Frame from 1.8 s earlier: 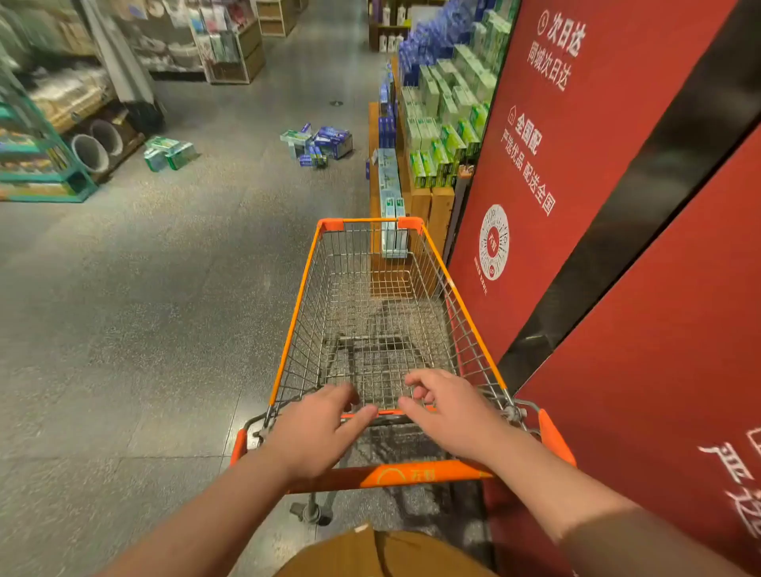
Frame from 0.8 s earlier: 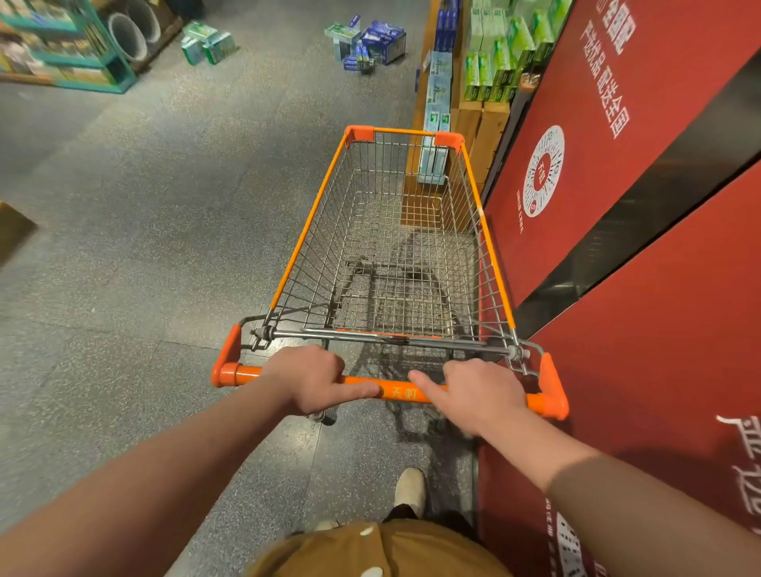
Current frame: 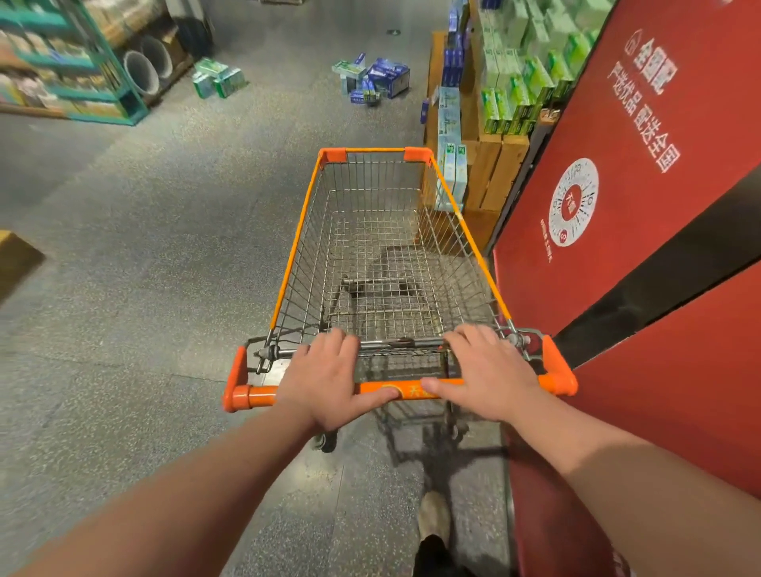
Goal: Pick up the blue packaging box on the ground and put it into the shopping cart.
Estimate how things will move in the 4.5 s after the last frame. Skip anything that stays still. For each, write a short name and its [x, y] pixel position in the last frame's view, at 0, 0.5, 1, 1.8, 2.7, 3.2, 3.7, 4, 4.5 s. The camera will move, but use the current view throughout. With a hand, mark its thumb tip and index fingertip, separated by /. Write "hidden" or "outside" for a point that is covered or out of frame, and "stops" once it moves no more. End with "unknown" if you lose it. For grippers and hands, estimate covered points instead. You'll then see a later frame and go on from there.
orange-trimmed wire shopping cart: [383, 274] [335, 195] [261, 118] [215, 30] outside outside outside outside outside
left hand: [396, 388]/[351, 358] [339, 279]/[307, 255] [259, 176]/[239, 173] [209, 69]/[199, 69] outside outside outside outside outside
right hand: [424, 379]/[445, 334] [359, 271]/[380, 245] [276, 167]/[301, 164] [219, 58]/[247, 66] outside outside outside outside outside

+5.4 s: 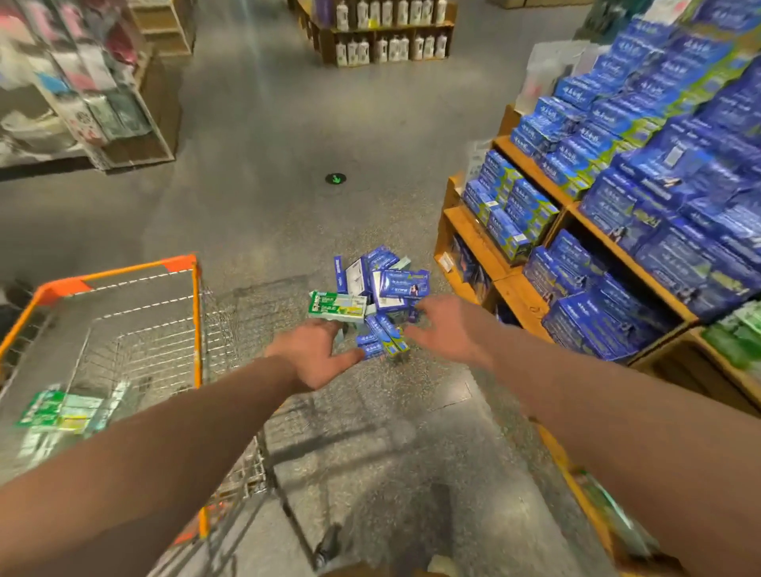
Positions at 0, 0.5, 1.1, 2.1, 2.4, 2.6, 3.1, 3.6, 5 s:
blue toothpaste twin pack with lime end: [386, 333] [386, 333] [386, 333] [390, 334] [390, 335] [389, 334] [390, 287] [352, 156] [42, 407]
left hand: [364, 348]/[339, 322] [378, 260]/[358, 259] [381, 306]/[379, 301] [384, 344]/[389, 326] [379, 345]/[387, 326] [381, 345]/[384, 327] [383, 297]/[382, 283] [351, 173]/[337, 151] [43, 442]/outside
right hand: [402, 328]/[420, 326] [398, 251]/[405, 248] [395, 294]/[399, 294] [395, 347]/[397, 327] [397, 347]/[396, 326] [398, 344]/[394, 327] [401, 294]/[391, 276] [369, 162]/[349, 143] [89, 399]/[28, 379]

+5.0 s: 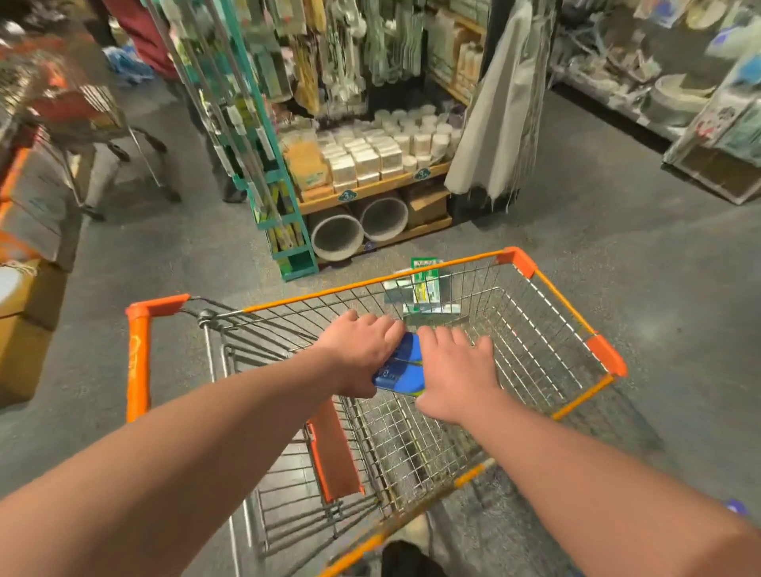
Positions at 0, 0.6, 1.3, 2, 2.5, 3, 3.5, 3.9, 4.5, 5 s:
blue toothpaste twin pack with lime end: [402, 363] [380, 395] [368, 411] [364, 420] [362, 424] [362, 424] hidden hidden hidden hidden
left hand: [374, 381]/[392, 332] [371, 389]/[395, 377] [355, 416]/[386, 401] [353, 420]/[378, 407] [351, 381]/[361, 352] [459, 426]/[475, 366] outside outside outside outside
right hand: [418, 396]/[424, 334] [393, 410]/[393, 413] [355, 431]/[392, 406] [351, 445]/[383, 429] [371, 372]/[397, 358] [481, 454]/[526, 407] outside outside outside outside

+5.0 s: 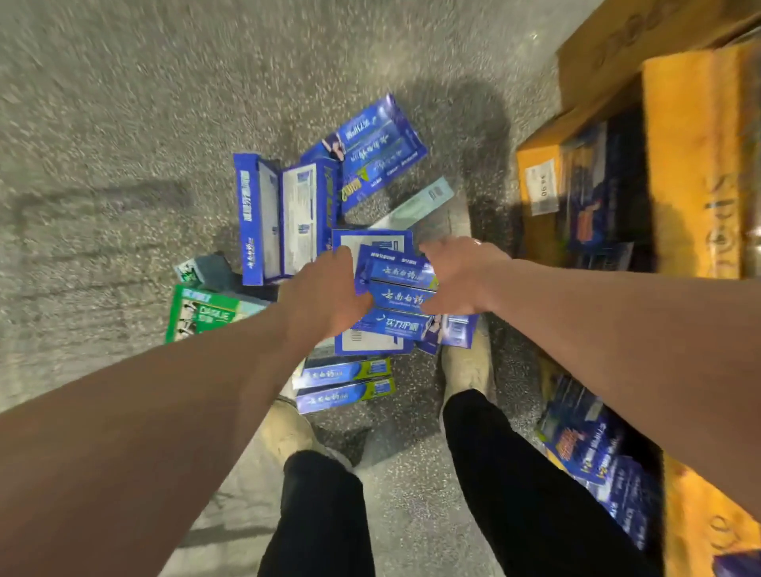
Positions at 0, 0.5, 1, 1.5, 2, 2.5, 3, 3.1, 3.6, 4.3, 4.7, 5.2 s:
large dark blue toothpaste box: [410, 297] [415, 297] [404, 295] [392, 297] [384, 301] [391, 304] [377, 312] [382, 307] [343, 281] hidden hidden hidden
left hand: [372, 295]/[348, 270] [390, 271]/[328, 263] [376, 286]/[343, 273] [374, 293]/[342, 285] [373, 304]/[350, 302] [385, 292]/[356, 294] [390, 317]/[350, 290] [387, 329]/[352, 293] [261, 411]/[203, 287] unknown
right hand: [421, 307]/[427, 252] [410, 296]/[412, 252] [399, 283]/[366, 279] [362, 287]/[373, 198] [351, 284]/[338, 234] [363, 278]/[319, 255] [380, 301]/[351, 273] [386, 311]/[360, 276] [377, 334]/[318, 229] unknown

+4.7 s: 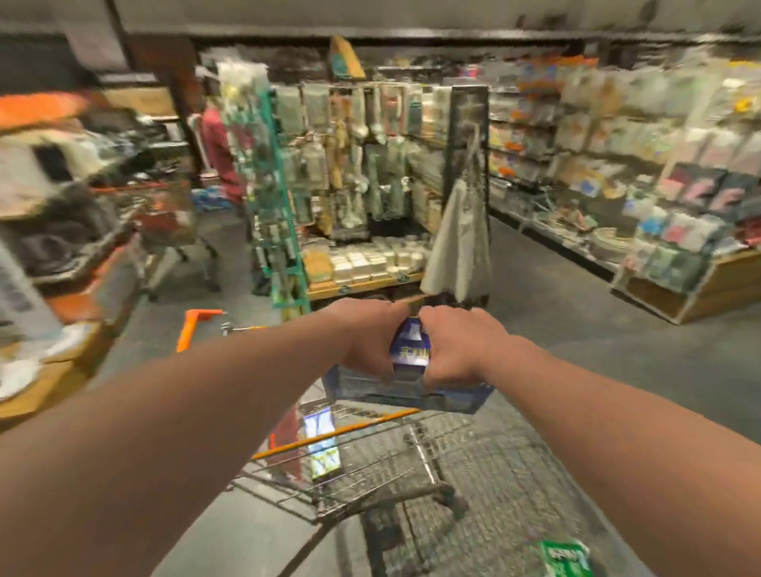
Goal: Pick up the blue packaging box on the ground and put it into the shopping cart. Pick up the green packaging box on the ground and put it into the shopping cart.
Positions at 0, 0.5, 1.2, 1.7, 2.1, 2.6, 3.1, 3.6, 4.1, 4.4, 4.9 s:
large dark blue toothpaste box: [409, 363] [336, 350] [371, 417] [360, 446] [348, 454] [343, 444] [345, 438] [345, 438] hidden hidden hidden
left hand: [396, 374]/[401, 325] [317, 338]/[318, 310] [352, 385]/[367, 370] [341, 407]/[362, 402] [335, 410]/[349, 409] [317, 411]/[348, 392] [324, 339]/[341, 320] [423, 410]/[454, 381] outside/[702, 569] [685, 560]/[699, 537] [624, 558]/[628, 551]
right hand: [423, 384]/[426, 336] [337, 338]/[339, 313] [367, 386]/[376, 376] [356, 414]/[355, 419] [341, 420]/[354, 415] [332, 408]/[354, 402] [342, 340]/[373, 331] [435, 429]/[485, 419] outside outside outside

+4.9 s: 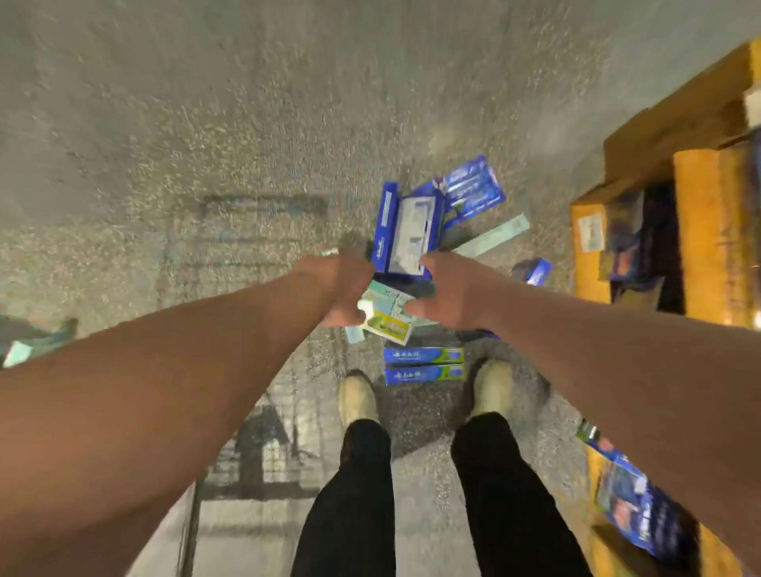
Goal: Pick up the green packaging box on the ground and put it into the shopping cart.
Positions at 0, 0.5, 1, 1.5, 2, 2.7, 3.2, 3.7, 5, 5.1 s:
green Darlie toothpaste box: [366, 307] [366, 307] [367, 302] [374, 292] [381, 302] [374, 316] [387, 306] [376, 260] hidden hidden
left hand: [366, 315]/[359, 291] [392, 326]/[399, 285] [365, 325]/[405, 288] [392, 325]/[395, 264] [403, 295]/[402, 293] [395, 297]/[385, 310] [400, 326]/[391, 286] [380, 284]/[369, 233] unknown
right hand: [402, 305]/[423, 273] [432, 322]/[427, 301] [444, 318]/[434, 299] [449, 314]/[431, 301] [423, 315]/[412, 296] [400, 339]/[393, 301] [401, 330]/[394, 289] [391, 276]/[374, 220] unknown

